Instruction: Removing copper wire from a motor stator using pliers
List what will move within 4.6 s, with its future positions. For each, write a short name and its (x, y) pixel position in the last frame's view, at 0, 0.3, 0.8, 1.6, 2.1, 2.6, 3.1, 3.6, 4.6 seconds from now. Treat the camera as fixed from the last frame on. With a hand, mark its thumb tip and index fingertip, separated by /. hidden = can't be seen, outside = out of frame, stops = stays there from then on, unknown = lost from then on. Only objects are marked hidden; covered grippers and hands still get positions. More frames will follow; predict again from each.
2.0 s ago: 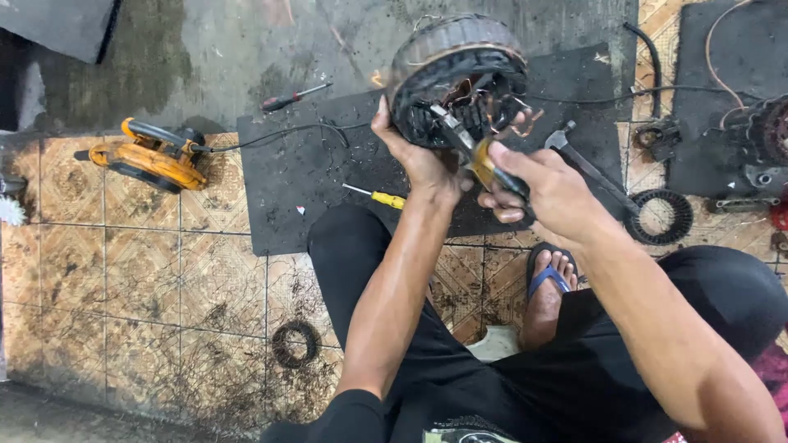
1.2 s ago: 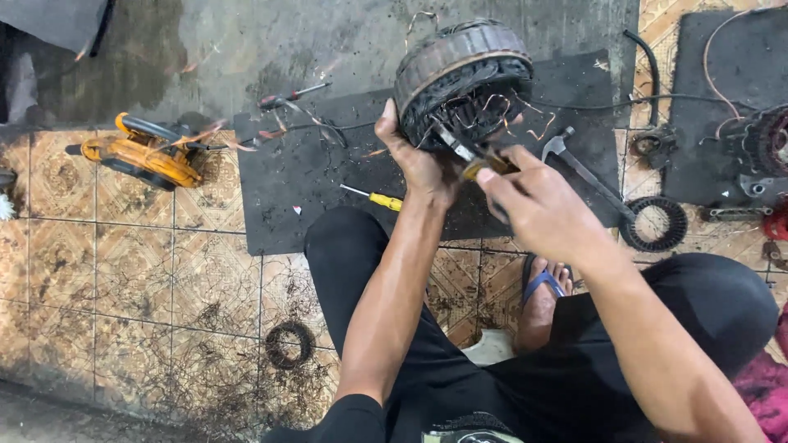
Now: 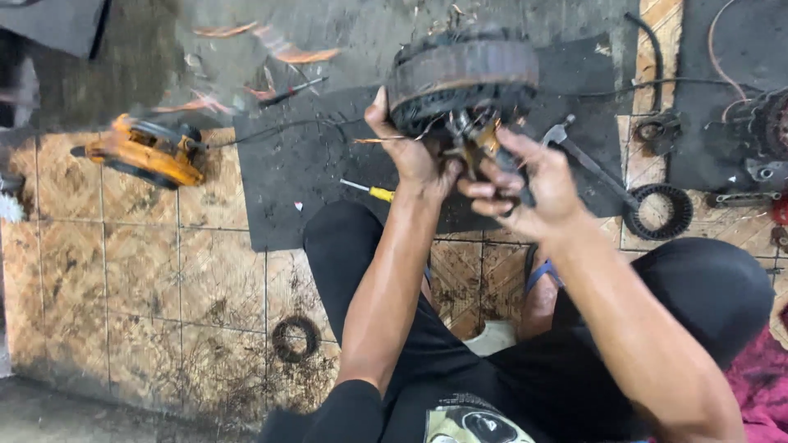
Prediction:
ring-shaped motor stator with copper wires: (463, 84) (447, 68) (408, 112) (389, 92) (398, 91) (414, 85) (444, 114) (495, 149) (491, 144)
large yellow-and-black combination pliers: (478, 145) (483, 174) (755, 157) (674, 164) (611, 168) (587, 177) (607, 150) (628, 121) (599, 131)
left hand: (371, 91)/(425, 76) (386, 91)/(421, 79) (469, 162)/(322, 121) (335, 119)/(379, 87) (336, 119)/(421, 64) (382, 153)/(412, 72) (496, 163)/(376, 114) (442, 196)/(421, 121) (449, 161)/(468, 138)
right hand: (503, 123)/(500, 156) (510, 158)/(482, 178) outside unknown

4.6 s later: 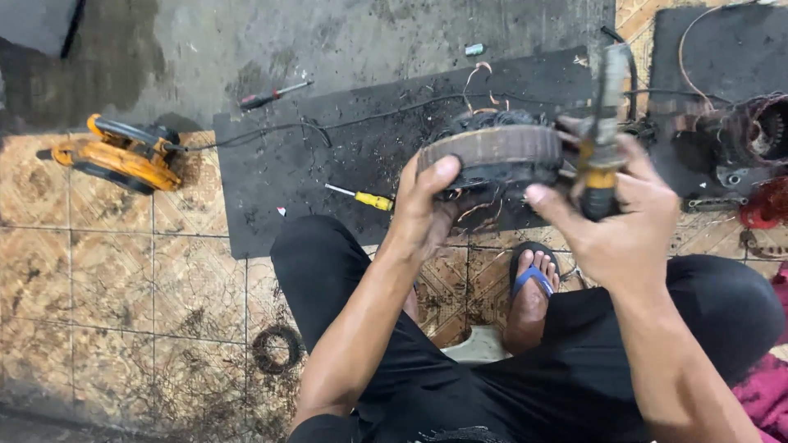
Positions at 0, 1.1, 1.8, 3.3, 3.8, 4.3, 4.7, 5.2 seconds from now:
ring-shaped motor stator with copper wires: (490, 151) (487, 160) (427, 115) (428, 114) (415, 109) (438, 115) (456, 119) (448, 119)
large yellow-and-black combination pliers: (601, 141) (525, 227) (503, 234) (658, 158) (525, 217) (498, 201) (492, 197) (487, 203)
left hand: (449, 169)/(465, 145) (492, 196)/(426, 87) (439, 134)/(368, 95) (376, 135)/(413, 99) (354, 128)/(397, 93) (382, 128)/(424, 105) (415, 132)/(435, 113) (400, 128)/(429, 107)
right hand: (532, 198)/(568, 210) (525, 235)/(532, 245) (513, 266)/(535, 272) (720, 166)/(637, 173) (542, 237)/(512, 219) (491, 237)/(515, 228) (487, 224)/(501, 220) (486, 235)/(493, 232)

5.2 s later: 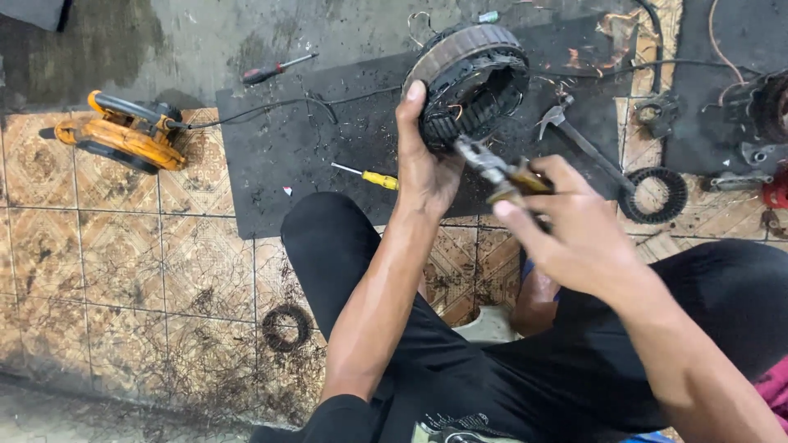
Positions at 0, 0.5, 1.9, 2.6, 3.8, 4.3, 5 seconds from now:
ring-shaped motor stator with copper wires: (467, 86) (465, 88) (472, 86) (479, 83) (460, 75) (500, 95) (484, 86)
large yellow-and-black combination pliers: (506, 180) (501, 176) (528, 168) (520, 185) (523, 172) (519, 173) (510, 165)
left hand: (415, 95)/(445, 73) (417, 96)/(446, 79) (414, 126)/(438, 86) (437, 125)/(433, 60) (408, 104)/(436, 72) (481, 127)/(455, 71) (453, 115)/(435, 78)
right hand: (505, 213)/(510, 210) (491, 215)/(517, 207) (536, 209)/(542, 220) (542, 210)/(530, 217) (526, 216)/(531, 213) (505, 208)/(529, 212) (493, 191)/(525, 181)

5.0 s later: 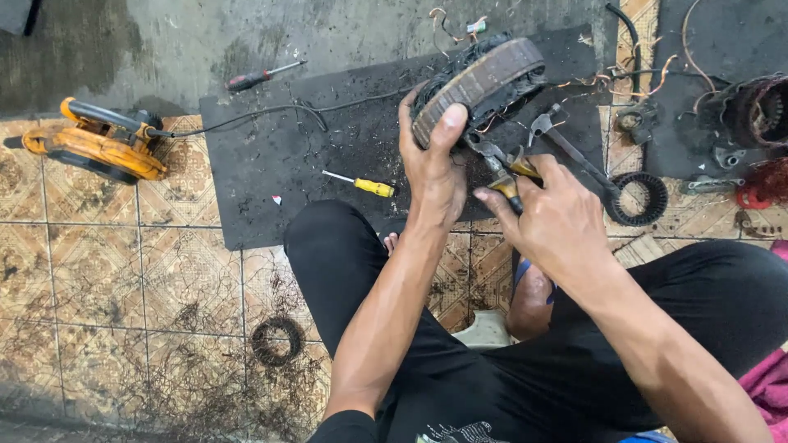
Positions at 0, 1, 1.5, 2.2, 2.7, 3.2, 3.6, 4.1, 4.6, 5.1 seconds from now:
ring-shaped motor stator with copper wires: (479, 92) (463, 93) (464, 107) (443, 88) (458, 96) (449, 102) (460, 127) (463, 132) (457, 103) (425, 145)
large yellow-and-black combination pliers: (504, 170) (490, 171) (494, 178) (542, 169) (547, 168) (554, 200) (554, 209) (543, 213) (528, 205) (584, 225)
left hand: (452, 121)/(429, 84) (420, 98)/(438, 92) (389, 89)/(429, 92) (369, 100)/(402, 83) (393, 111)/(431, 88) (392, 129)/(421, 102) (412, 152)/(414, 150) (407, 161)/(418, 152) (368, 127)/(412, 107) (344, 182)/(391, 168)
right hand: (487, 196)/(518, 186) (476, 192)/(501, 204) (504, 191)/(513, 234) (582, 165)/(568, 218) (561, 181)/(529, 181) (592, 187)/(576, 227) (593, 192)/(558, 204) (577, 179)/(536, 209) (565, 193)/(503, 184) (609, 228)/(586, 208)

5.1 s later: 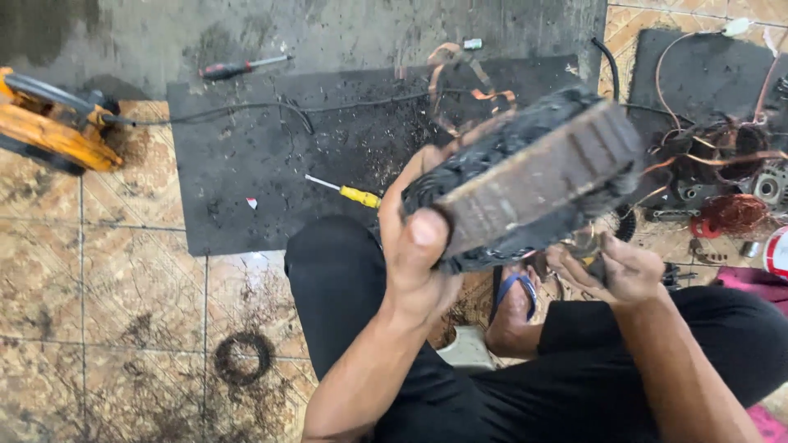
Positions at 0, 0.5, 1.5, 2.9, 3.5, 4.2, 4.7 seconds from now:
ring-shaped motor stator with copper wires: (523, 182) (590, 209) (598, 221) (569, 163) (532, 127) (531, 143) (521, 147)
large yellow-and-black combination pliers: (589, 246) (718, 169) (675, 186) (666, 173) (590, 210) (580, 203) (530, 182)
left hand: (437, 225)/(457, 199) (520, 242)/(554, 205) (506, 233)/(540, 203) (515, 170)/(538, 155) (498, 143)/(511, 128) (516, 155)/(509, 144) (510, 138)/(507, 139)
right hand: (613, 251)/(593, 231) (712, 241)/(694, 186) (663, 254)/(654, 226) (659, 189)/(650, 206) (590, 244)/(589, 249) (566, 227)/(593, 225) (519, 209)/(537, 211)

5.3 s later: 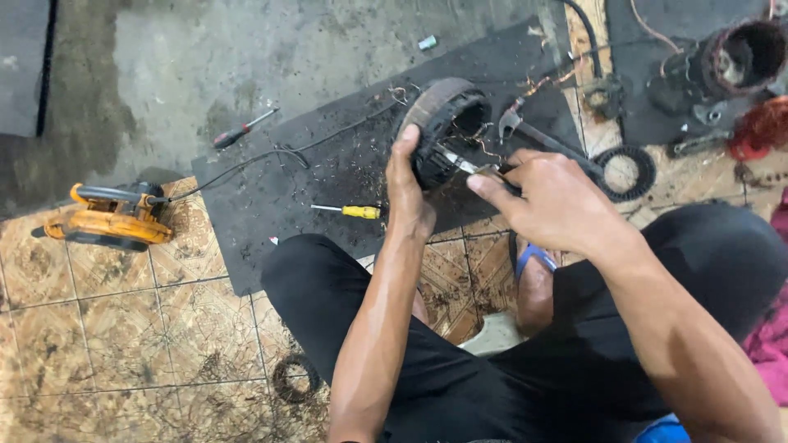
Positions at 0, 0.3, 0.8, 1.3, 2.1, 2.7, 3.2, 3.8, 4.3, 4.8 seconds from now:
ring-shaped motor stator with copper wires: (443, 130) (448, 135) (461, 134) (415, 122) (414, 120) (406, 121) (431, 128) (409, 118) (432, 123) (420, 119)
large yellow-and-black combination pliers: (480, 172) (480, 179) (479, 186) (495, 172) (494, 191) (472, 198) (459, 198) (465, 181) (452, 172) (460, 171)
left hand: (413, 119)/(416, 103) (422, 129)/(412, 118) (454, 135)/(408, 108) (361, 123)/(400, 113) (389, 149)/(353, 108) (380, 154)/(348, 101) (417, 173)/(358, 99) (371, 160)/(363, 98) (400, 154)/(373, 102) (388, 151)/(361, 97)
right hand: (479, 185)/(508, 201) (474, 196)/(505, 212) (474, 202)/(497, 210) (501, 160)/(524, 223) (512, 162)/(513, 193) (492, 167)/(498, 224) (467, 184)/(459, 223) (492, 159)/(477, 182) (460, 181)/(465, 207) (471, 176)/(462, 208)

